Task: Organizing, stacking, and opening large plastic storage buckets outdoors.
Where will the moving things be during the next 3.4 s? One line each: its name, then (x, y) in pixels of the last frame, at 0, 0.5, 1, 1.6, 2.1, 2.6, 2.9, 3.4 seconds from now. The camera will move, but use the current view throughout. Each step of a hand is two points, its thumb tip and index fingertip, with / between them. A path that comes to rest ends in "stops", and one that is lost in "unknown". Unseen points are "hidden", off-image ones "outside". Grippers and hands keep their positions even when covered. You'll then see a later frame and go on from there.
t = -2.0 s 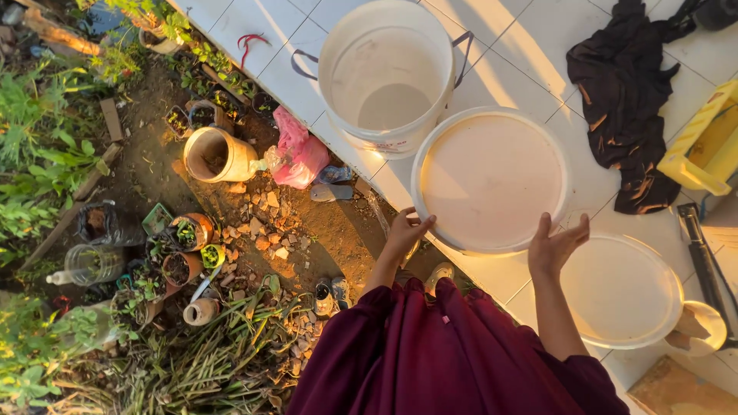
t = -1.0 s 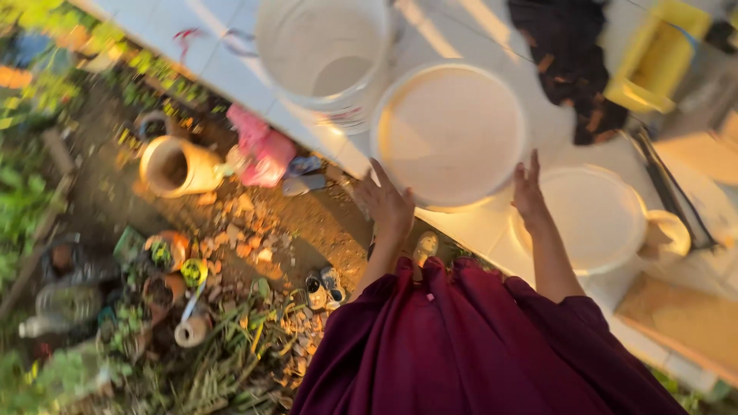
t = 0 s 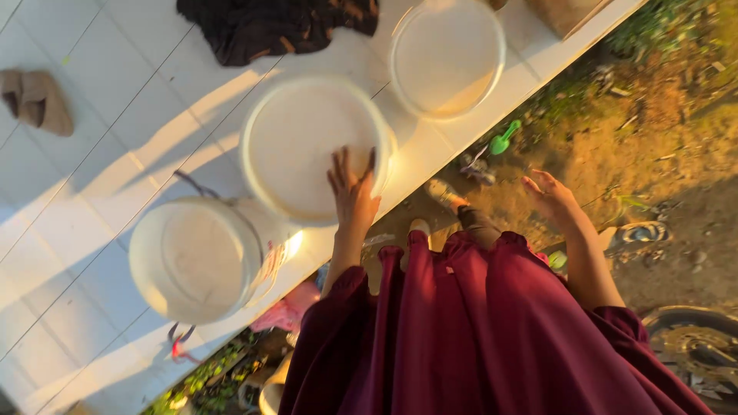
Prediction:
white plastic bucket with lid: (317, 150) (327, 144) (331, 128) (309, 120) (314, 126) (327, 152) (338, 155) (376, 233)
left hand: (378, 197)/(369, 150) (353, 219)/(306, 196) (347, 196)/(338, 199) (292, 158)/(304, 177) (298, 185)/(282, 197) (339, 231)/(324, 241) (407, 275)/(389, 288) (454, 286)/(419, 293)
right hand: (524, 181)/(537, 173) (501, 172)/(504, 171) (468, 151)/(473, 151) (441, 163)/(446, 162) (419, 149)/(421, 148) (375, 132)/(381, 132) (387, 151)/(388, 147) (422, 207)/(419, 196)

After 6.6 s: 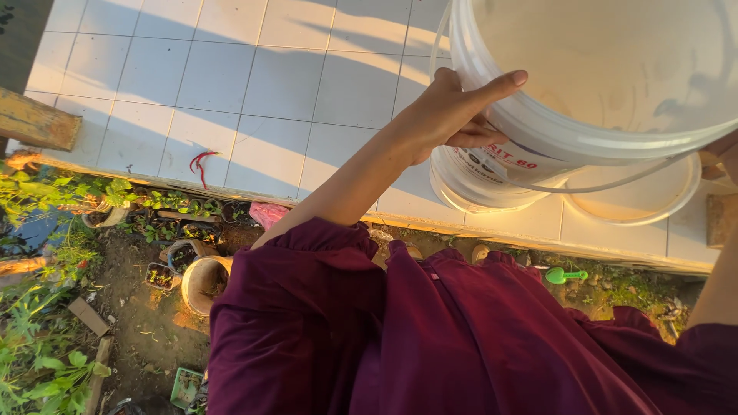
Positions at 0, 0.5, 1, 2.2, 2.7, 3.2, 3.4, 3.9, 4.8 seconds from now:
open white plastic bucket: (594, 75) (603, 58) (603, 58) (603, 58) (603, 58) (603, 58) (598, 16) (602, 52) (609, 52)
white plastic bucket with lid: (484, 184) (484, 184) (486, 176) (479, 139) stops
purple fabric strap: (361, 99) (361, 99) (361, 99) (361, 99) (422, 5) (451, 18) (463, 36) (501, 92) (537, 51)
left hand: (519, 81)/(481, 99) (410, 65)/(416, 93) (434, 141)/(440, 147) (453, 129)/(444, 127) outside (464, 4)/(477, 1) (464, 19)/(468, 20) (486, 83)/(495, 58) (497, 61)/(506, 53)

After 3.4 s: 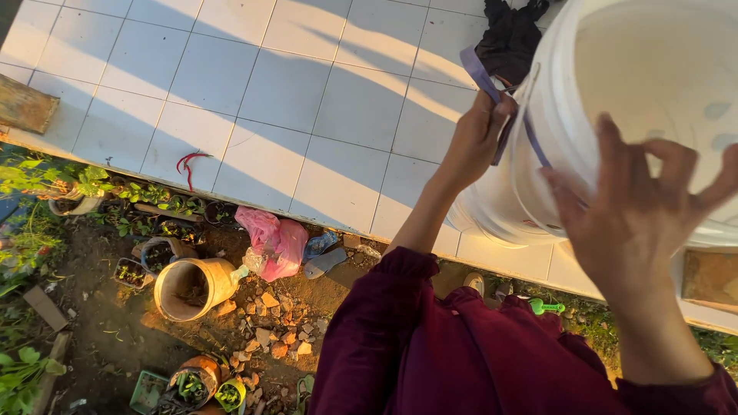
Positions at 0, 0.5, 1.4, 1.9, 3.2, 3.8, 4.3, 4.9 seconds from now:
open white plastic bucket: (634, 115) (624, 132) (650, 177) stops
purple fabric strap: (489, 90) (513, 156) (556, 128) (555, 136) (561, 252) (577, 193) (578, 221) (571, 228)
left hand: (503, 102)/(505, 100) (514, 167)/(528, 146) (527, 143)/(536, 135) (562, 168)/(565, 159) (447, 303)/(452, 300) (544, 178)/(554, 167) (562, 228)/(563, 227) (568, 230)/(562, 223)
right hand: (546, 179)/(605, 126) (661, 207)/(667, 199) (539, 150)/(556, 138) (564, 148)/(559, 143) (550, 272)/(557, 264) (570, 231)/(573, 221) (594, 251)/(600, 243) (579, 252)/(581, 246)

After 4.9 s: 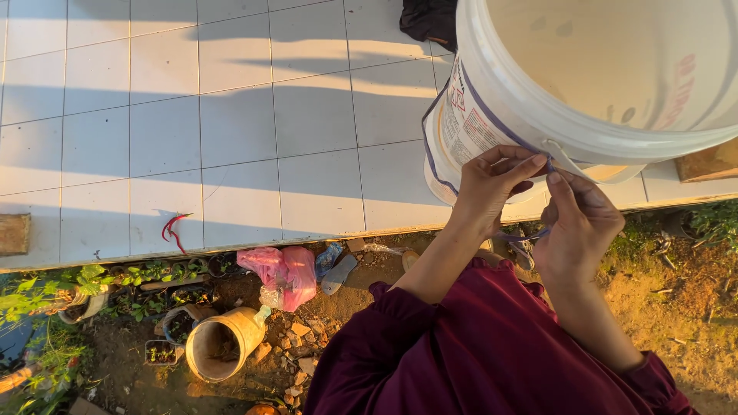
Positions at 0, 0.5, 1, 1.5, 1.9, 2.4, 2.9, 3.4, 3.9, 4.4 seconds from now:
purple fabric strap: (542, 159) (537, 167) (525, 160) (507, 151) (495, 144) (490, 138) (487, 138) (496, 138) (494, 136) (489, 144)
left hand: (538, 160)/(530, 156) (538, 172)/(533, 166) (529, 178)/(531, 166) (536, 181)/(532, 164) (528, 183)/(527, 164) (524, 175)/(519, 163) (517, 174)/(519, 159) (523, 169)/(522, 154) (531, 182)/(523, 161) (524, 179)/(513, 162)
right hand: (555, 176)/(555, 170) (556, 180)/(555, 181) (546, 187)/(546, 179) (544, 198)/(538, 177) (559, 202)/(551, 189) (546, 168)/(531, 145) (530, 172)/(529, 149) (524, 175)/(531, 149) (530, 163)/(549, 166) (533, 177)/(522, 163)

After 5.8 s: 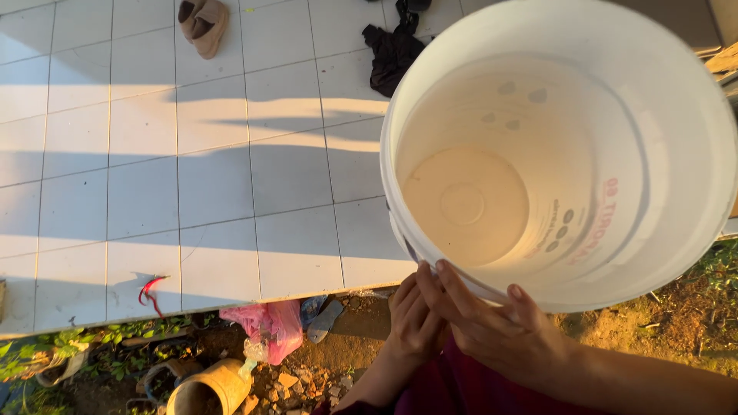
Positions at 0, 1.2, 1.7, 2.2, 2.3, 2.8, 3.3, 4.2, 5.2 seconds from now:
purple fabric strap: (412, 251) (440, 231) (437, 230) (435, 233) (438, 234) (477, 225) (465, 243) (449, 247) (463, 268)
left hand: (453, 297)/(449, 282) (465, 262)/(456, 249) (469, 265)/(457, 251) (468, 269)/(455, 252) (471, 271)/(457, 250) (497, 278)/(485, 262) (485, 282)/(470, 263) (478, 282)/(472, 270) (463, 282)/(459, 274)
right hand: (455, 302)/(447, 265) (473, 249)/(484, 255) (466, 258)/(482, 252) (475, 265)/(479, 259) (485, 259)/(479, 254) (520, 256)/(511, 234) (513, 283)/(499, 260) (489, 279)/(492, 272) (479, 279)/(475, 267)

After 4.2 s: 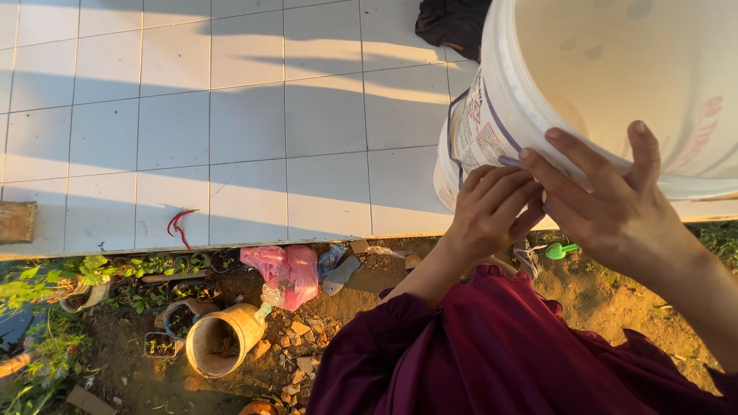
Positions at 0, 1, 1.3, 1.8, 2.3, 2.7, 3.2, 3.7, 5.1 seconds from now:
open white plastic bucket: (609, 95) (609, 95) (609, 95) (609, 95) (609, 95) (609, 95) (609, 95) (613, 54) (603, 29)
purple fabric strap: (512, 161) (524, 184) (500, 198) (464, 218) (475, 241) (351, 201) (302, 159) outside (660, 88)
left hand: (541, 198)/(539, 182) (522, 200)/(520, 190) (503, 205)/(506, 194) (480, 214)/(454, 219) (494, 256)/(502, 227) (284, 254)/(281, 260) (235, 218)/(221, 228) outside (447, 191)/(455, 136)
right hand: (551, 197)/(554, 192) (542, 196)/(538, 183) (525, 195)/(504, 175) (519, 201)/(518, 175) (513, 261)/(500, 234) (528, 242)/(534, 214) (586, 250)/(590, 227) outside/(725, 128) (636, 147)/(630, 134)

